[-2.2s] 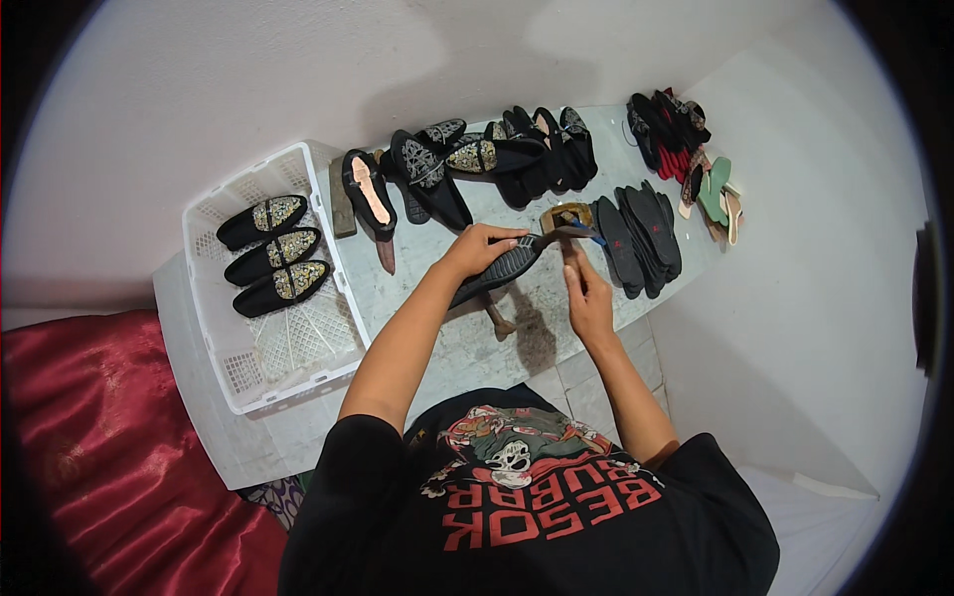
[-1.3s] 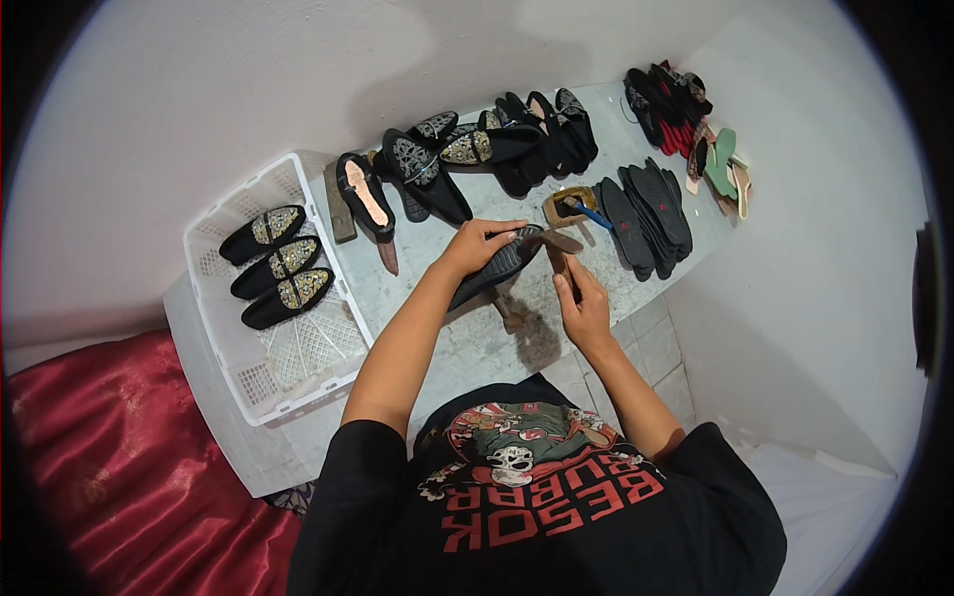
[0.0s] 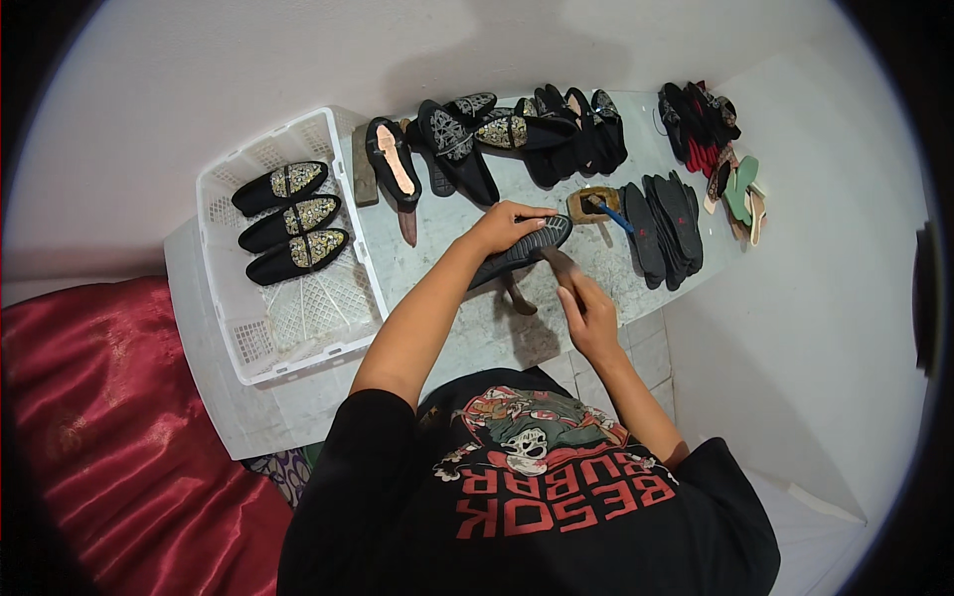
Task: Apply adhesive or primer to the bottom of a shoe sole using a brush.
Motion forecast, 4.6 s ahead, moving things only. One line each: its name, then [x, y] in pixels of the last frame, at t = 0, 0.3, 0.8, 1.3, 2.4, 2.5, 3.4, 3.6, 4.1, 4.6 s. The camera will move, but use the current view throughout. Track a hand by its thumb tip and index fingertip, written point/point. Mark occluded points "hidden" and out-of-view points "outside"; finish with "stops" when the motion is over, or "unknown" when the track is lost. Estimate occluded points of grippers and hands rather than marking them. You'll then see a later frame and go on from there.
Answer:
wooden-handled hammer: [565, 277] [565, 273] [549, 276] [552, 279] [533, 281] [534, 286] [510, 300] [506, 306] [489, 307] [477, 298]
left hand: [542, 226]/[553, 214] [542, 227]/[553, 216] [546, 226]/[556, 215] [492, 254]/[486, 234] [465, 271]/[465, 260] [462, 269]/[467, 254] [450, 264]/[467, 254] [449, 264]/[468, 254] [449, 264]/[468, 254] [422, 264]/[466, 254]
right hand: [565, 291]/[569, 267] [560, 289]/[566, 265] [552, 291]/[558, 265] [549, 291]/[554, 265] [533, 293]/[537, 267] [531, 300]/[536, 274] [509, 313]/[509, 284] [504, 318]/[505, 291] [493, 322]/[492, 294] [483, 315]/[482, 285]

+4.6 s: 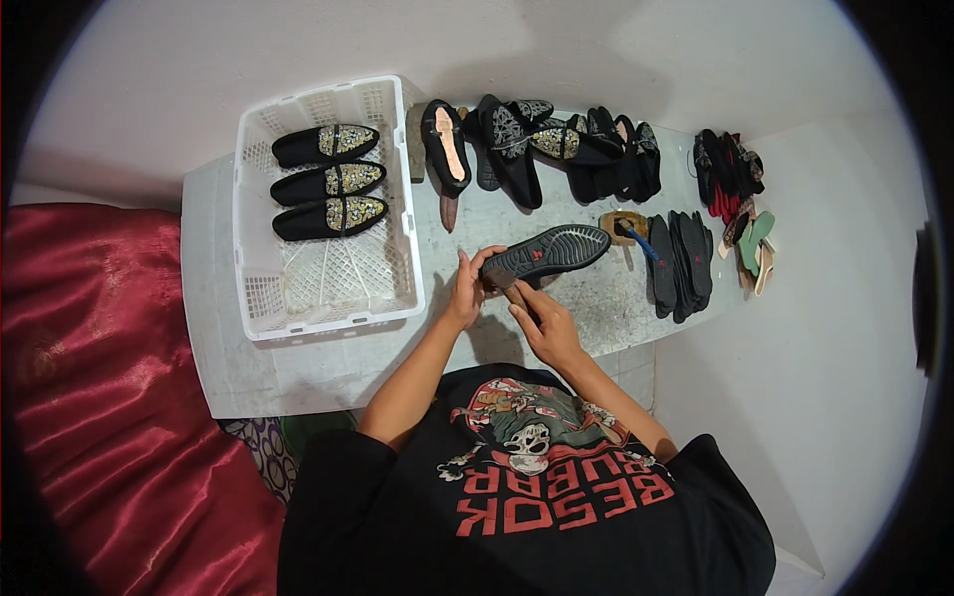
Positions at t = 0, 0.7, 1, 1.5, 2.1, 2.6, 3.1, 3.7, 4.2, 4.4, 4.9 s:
wooden-handled hammer: [513, 292] [531, 287] [550, 286] [533, 268] [545, 263] [558, 267] [562, 281] [566, 272] [562, 276] [566, 278] [562, 266]
left hand: [461, 250]/[503, 249] [456, 251]/[502, 251] [457, 252]/[499, 253] [480, 258]/[500, 247] [488, 266]/[502, 249] [488, 265]/[501, 250] [488, 263]/[500, 249] [487, 264]/[498, 250] [490, 259]/[497, 246] [518, 248]/[523, 226] [529, 249]/[545, 227]
right hand: [516, 309]/[520, 281] [520, 297]/[529, 283] [538, 294]/[541, 277] [533, 278]/[544, 276] [545, 272]/[554, 272] [549, 273]/[559, 276] [553, 288]/[561, 287] [558, 277]/[567, 276] [558, 284]/[567, 284] [560, 284]/[568, 285] [557, 275]/[571, 280]

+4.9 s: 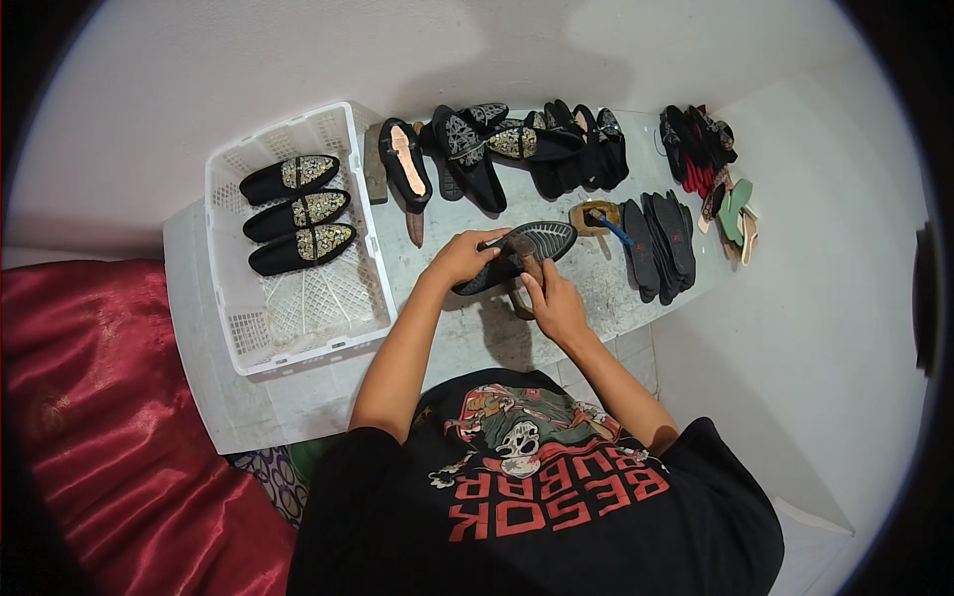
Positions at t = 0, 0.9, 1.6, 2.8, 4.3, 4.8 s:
wooden-handled hammer: [531, 265] [548, 251] [560, 269] [570, 268] [592, 246] [598, 249]
left hand: [497, 253]/[511, 230] [499, 254]/[515, 227] [502, 255]/[518, 228] [520, 263]/[526, 229] stops
right hand: [526, 275]/[542, 278] [540, 263]/[554, 268] [555, 275]/[568, 281] [564, 279]/[576, 280] [575, 256]/[585, 264] [585, 254]/[593, 260]

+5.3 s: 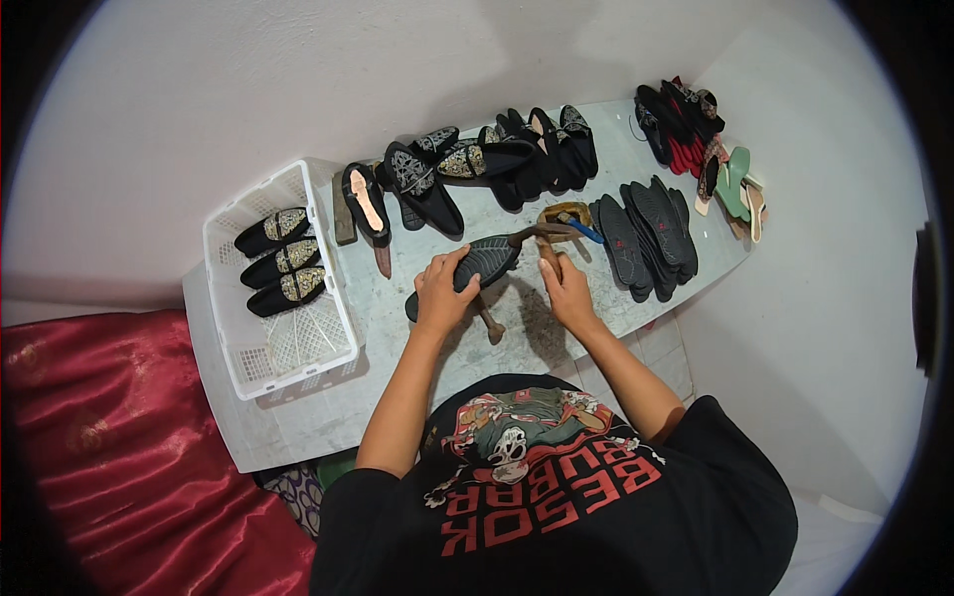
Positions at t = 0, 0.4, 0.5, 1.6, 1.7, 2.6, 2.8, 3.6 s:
black loafer with gold embroidery: [471, 271] [474, 269] [470, 271] [464, 279] [464, 279] [503, 242] [504, 228] [489, 250]
wooden-handled hammer: [547, 252] [556, 292] [551, 292] [550, 302] stops
left hand: [477, 280]/[466, 248] [475, 282]/[465, 249] [474, 282]/[463, 250] [433, 332]/[413, 303] [432, 330]/[415, 301] [455, 278]/[445, 248] [452, 239]/[443, 222] [434, 250]/[436, 268]
right hand: [536, 268]/[548, 272] [549, 297]/[554, 301] [546, 299]/[551, 301] [523, 267]/[499, 238] [522, 269]/[496, 244] [566, 244]/[553, 217] [565, 224]/[556, 209] [547, 212]/[540, 225]

